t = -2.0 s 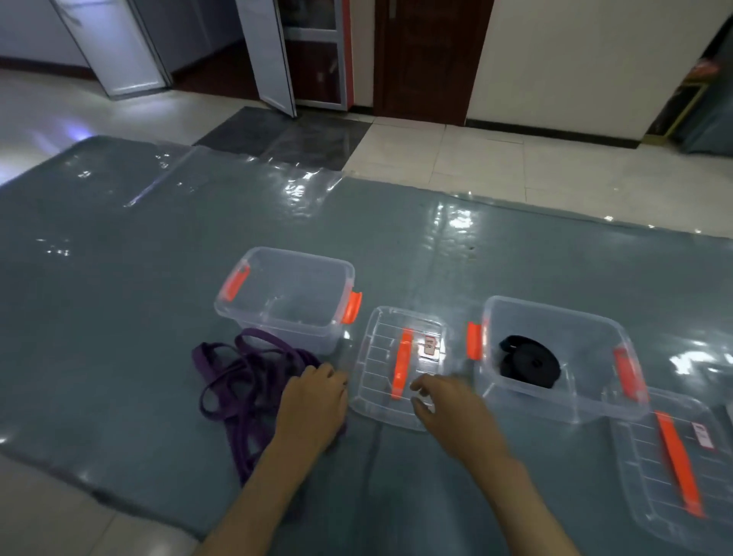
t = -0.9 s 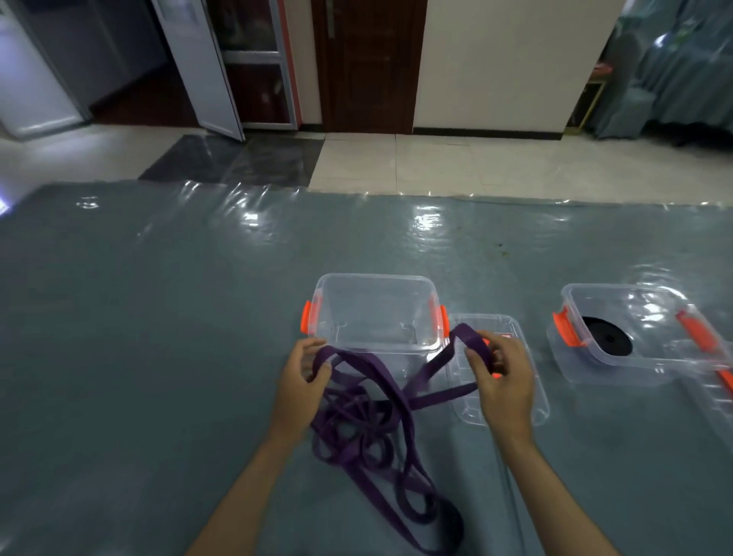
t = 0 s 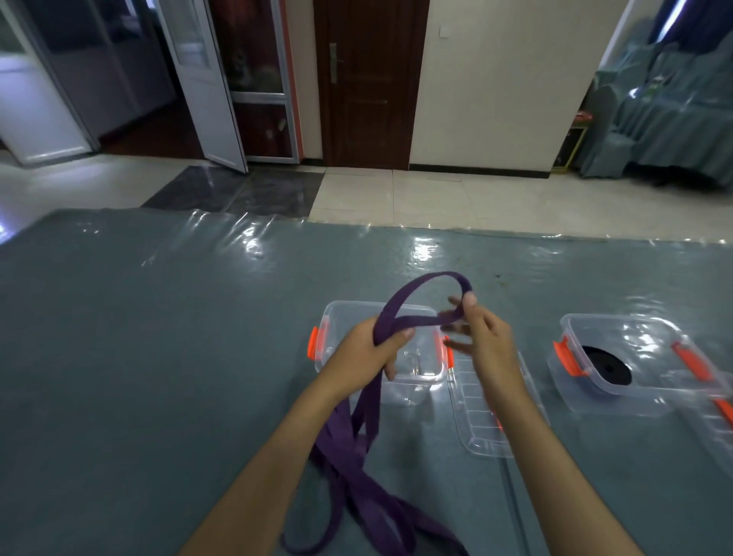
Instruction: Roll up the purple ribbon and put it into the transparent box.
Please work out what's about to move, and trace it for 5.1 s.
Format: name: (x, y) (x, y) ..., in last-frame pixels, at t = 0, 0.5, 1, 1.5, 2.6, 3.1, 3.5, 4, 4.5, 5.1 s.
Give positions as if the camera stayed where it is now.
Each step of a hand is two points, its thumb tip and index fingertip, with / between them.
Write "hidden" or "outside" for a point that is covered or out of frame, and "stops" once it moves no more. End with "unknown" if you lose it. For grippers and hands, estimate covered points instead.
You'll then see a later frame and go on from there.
purple ribbon: (378, 367) (366, 343) (363, 318) (357, 393) (363, 443) (361, 421) (361, 415) (355, 414) (353, 403) (371, 392)
left hand: (412, 328)/(405, 338) (378, 262)/(374, 264) (292, 217)/(296, 201) (382, 324)/(389, 290) (392, 344)/(391, 310) (399, 356)/(393, 333) (394, 353)/(391, 326) (400, 328)/(397, 304) (385, 319)/(384, 289) (385, 289)/(379, 282)
right hand: (465, 295)/(445, 301) (365, 396)/(370, 382) (369, 330)/(362, 301) (407, 330)/(389, 321) (407, 346)/(398, 319) (411, 339)/(411, 323) (411, 332)/(415, 317) (406, 325)/(389, 319) (397, 310)/(392, 293) (405, 306)/(410, 284)

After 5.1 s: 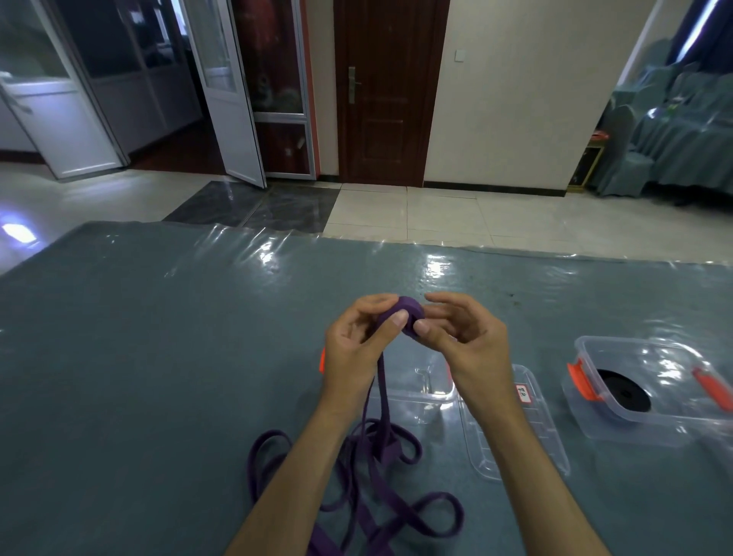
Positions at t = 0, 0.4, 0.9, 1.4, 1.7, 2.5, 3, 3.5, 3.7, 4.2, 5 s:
purple ribbon: (384, 407) (379, 420) (390, 397) (404, 307) (402, 301) (418, 318) (430, 323) (418, 330) (417, 318) (420, 301) (431, 255)
left hand: (398, 308)/(393, 300) (399, 313)/(392, 304) (401, 311)/(388, 294) (395, 307)/(389, 285) (394, 298)/(388, 273) (406, 321)/(404, 294) (421, 329)/(413, 299) (410, 323)/(400, 302) (400, 314)/(399, 294) (406, 297)/(400, 270) (404, 265)/(401, 254)
right hand: (417, 325)/(423, 304) (405, 328)/(413, 301) (416, 306)/(426, 297) (418, 310)/(433, 306) (410, 311)/(419, 303) (433, 310)/(432, 299) (441, 318)/(450, 307) (424, 328)/(439, 314) (426, 317)/(435, 292) (425, 302)/(443, 287) (444, 250)/(459, 227)

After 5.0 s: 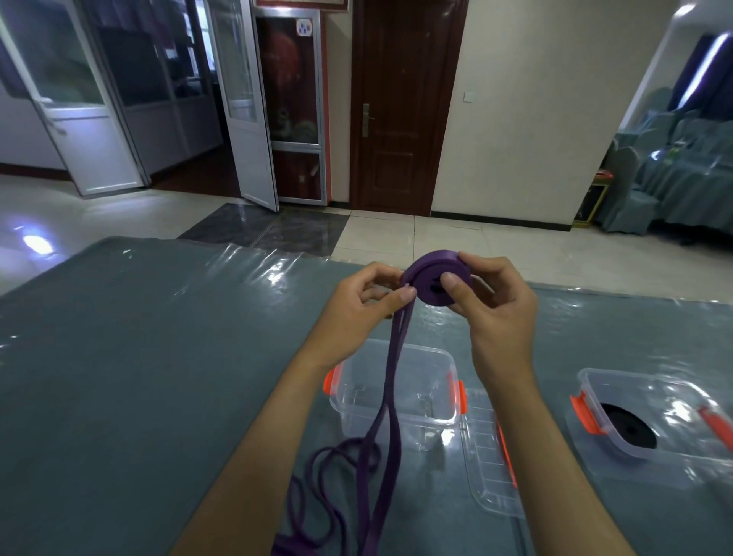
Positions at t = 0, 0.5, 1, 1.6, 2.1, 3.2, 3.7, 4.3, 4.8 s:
purple ribbon: (435, 279) (431, 313) (423, 319) (423, 326) (442, 307) (448, 320) (437, 324) (426, 327) (431, 327)
left hand: (410, 286)/(408, 277) (413, 314)/(410, 302) (408, 307)/(398, 284) (414, 315)/(403, 293) (419, 302)/(420, 281) (428, 316)/(418, 292) (417, 309)/(415, 291) (410, 309)/(404, 294) (410, 326)/(405, 302)
right hand: (447, 274)/(462, 254) (445, 294)/(457, 287) (432, 313)/(437, 293) (429, 319)/(452, 310) (453, 305)/(466, 283) (458, 315)/(476, 299) (446, 316)/(461, 290) (430, 329)/(456, 308) (437, 327)/(451, 303)

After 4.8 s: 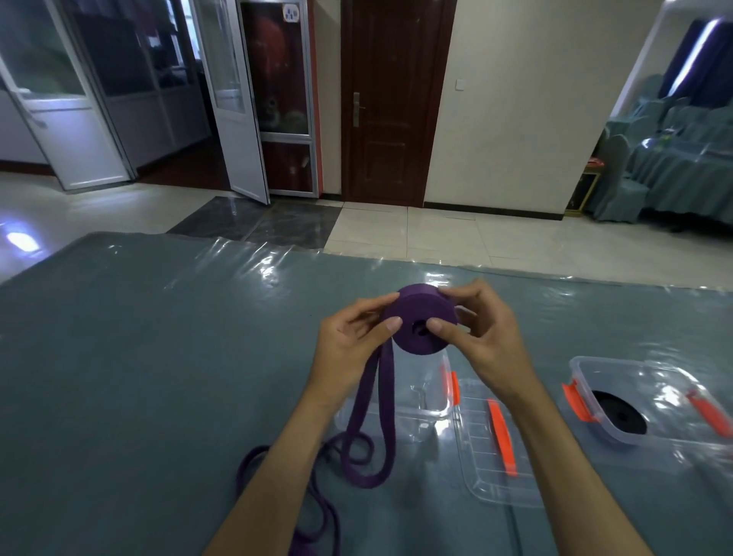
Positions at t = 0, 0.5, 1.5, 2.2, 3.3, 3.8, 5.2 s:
purple ribbon: (420, 320) (416, 328) (413, 346) (413, 348) (420, 364) (423, 374) (422, 354)
left hand: (398, 319)/(394, 294) (390, 314)/(390, 297) (395, 326)/(389, 307) (398, 341)/(389, 304) (412, 342)/(409, 321) (403, 364)/(402, 331) (345, 384)/(349, 354)
right hand: (426, 319)/(440, 294) (419, 328)/(435, 285) (424, 335)/(443, 320) (423, 339)/(435, 308) (426, 355)/(441, 331) (423, 361)/(424, 333) (433, 334)/(437, 314)

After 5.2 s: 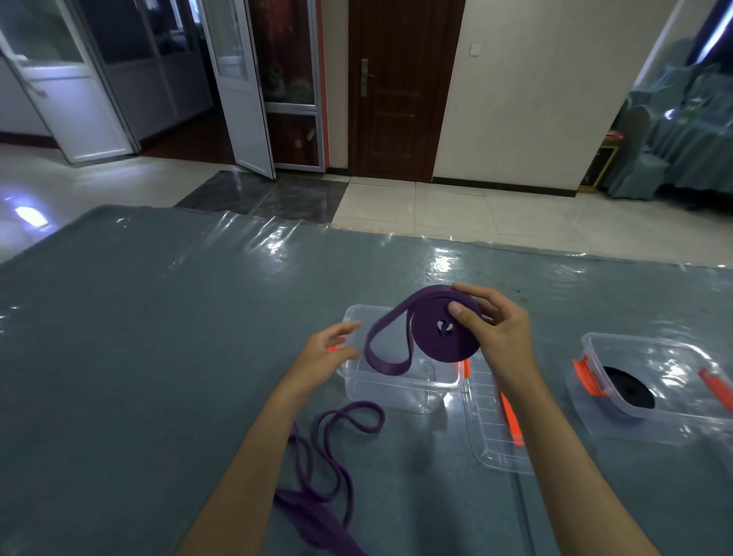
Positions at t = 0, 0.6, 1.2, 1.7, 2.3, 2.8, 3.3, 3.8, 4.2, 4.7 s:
purple ribbon: (439, 326) (421, 346) (427, 337) (426, 340) (428, 336) (426, 325) (418, 316) (413, 320) (407, 345) (393, 369)
left hand: (359, 355)/(363, 326) (405, 335)/(403, 299) (409, 327)/(412, 299) (407, 323)/(407, 297) (400, 320)/(391, 305) (395, 318)/(392, 303) (391, 319)/(383, 313) (391, 320)/(383, 310) (389, 340)/(386, 333) (380, 358)/(379, 355)
right hand: (451, 306)/(455, 287) (447, 322)/(437, 304) (437, 319)/(439, 295) (433, 326)/(444, 304) (432, 314)/(437, 291) (433, 307)/(444, 288) (427, 302)/(439, 293) (421, 311)/(436, 309) (408, 344)/(422, 337) (400, 372)/(403, 377)

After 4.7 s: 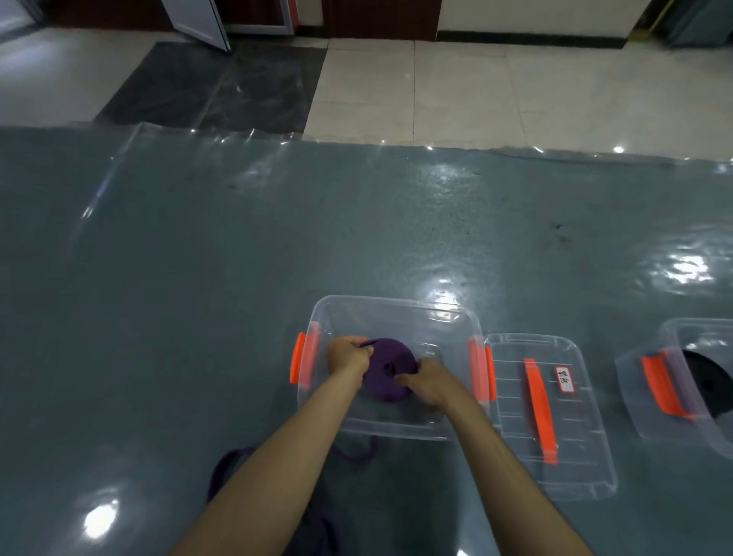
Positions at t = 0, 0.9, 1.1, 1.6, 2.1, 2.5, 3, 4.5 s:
purple ribbon: (312, 516) (312, 516) (312, 516) (306, 530) (301, 539) outside outside outside
left hand: (371, 352)/(369, 343) (352, 399)/(358, 391) (297, 456)/(298, 458) (313, 452)/(311, 452) (338, 484)/(337, 481) (347, 547)/(338, 537) outside/(318, 540) outside
right hand: (398, 381)/(402, 382) (416, 441)/(408, 430) (422, 493)/(417, 486) (436, 519)/(430, 500) (428, 515)/(423, 498) (375, 534)/(376, 466) (433, 478)/(435, 447) outside

